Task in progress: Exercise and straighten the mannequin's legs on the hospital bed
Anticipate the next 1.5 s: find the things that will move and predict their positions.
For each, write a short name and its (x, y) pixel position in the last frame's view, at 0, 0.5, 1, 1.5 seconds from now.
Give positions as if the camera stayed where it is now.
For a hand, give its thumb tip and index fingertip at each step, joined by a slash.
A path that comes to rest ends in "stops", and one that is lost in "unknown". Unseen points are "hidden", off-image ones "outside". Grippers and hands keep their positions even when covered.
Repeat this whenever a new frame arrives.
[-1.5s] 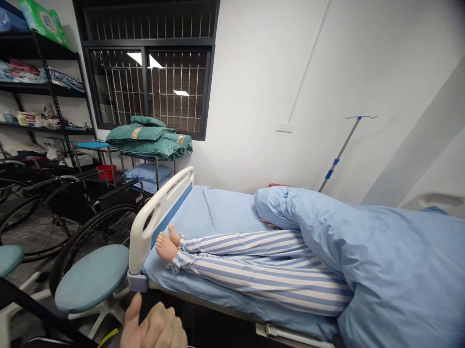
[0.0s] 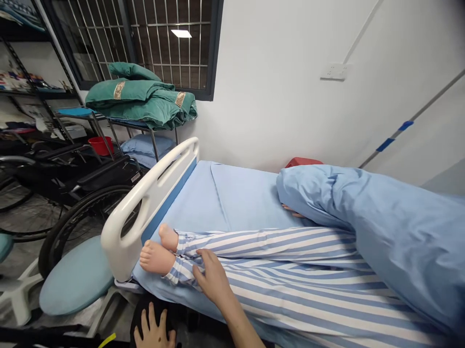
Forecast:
right hand: (197, 262)/(195, 252) (191, 275)/(194, 264) (192, 252)/(189, 237) (194, 245)/(191, 231)

